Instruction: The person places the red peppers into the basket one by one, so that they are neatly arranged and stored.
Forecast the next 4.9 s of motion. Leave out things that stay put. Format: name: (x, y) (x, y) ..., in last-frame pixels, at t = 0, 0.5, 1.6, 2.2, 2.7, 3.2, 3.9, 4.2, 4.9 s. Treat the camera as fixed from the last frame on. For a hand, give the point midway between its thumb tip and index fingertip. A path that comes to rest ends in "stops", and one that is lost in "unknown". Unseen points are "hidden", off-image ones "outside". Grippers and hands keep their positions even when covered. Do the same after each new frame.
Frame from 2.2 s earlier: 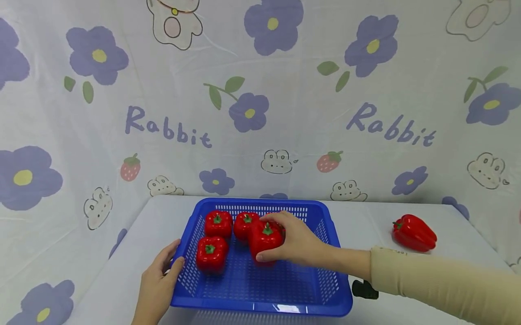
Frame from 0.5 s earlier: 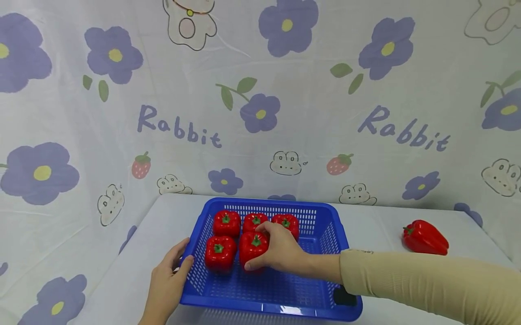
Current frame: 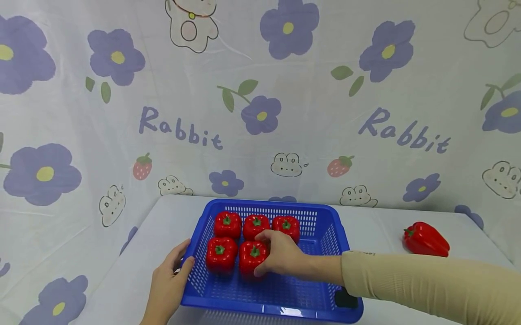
right hand: (259, 247) (260, 244) (264, 244) (319, 219) (395, 209) (412, 217) (412, 225) stops

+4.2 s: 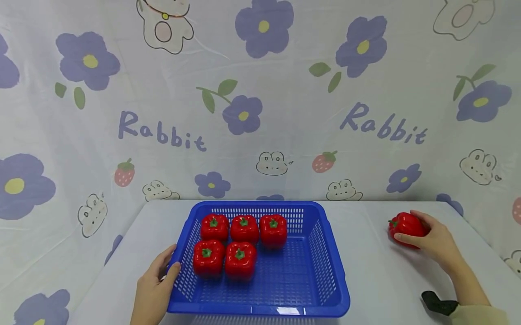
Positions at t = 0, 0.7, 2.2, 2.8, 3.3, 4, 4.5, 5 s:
red bell pepper: (409, 230) (409, 228) (348, 239) (297, 254) (281, 257) (278, 259) (277, 260) (275, 262)
right hand: (395, 216) (397, 214) (343, 221) (300, 235) (286, 240) (283, 245) (283, 248) (283, 249)

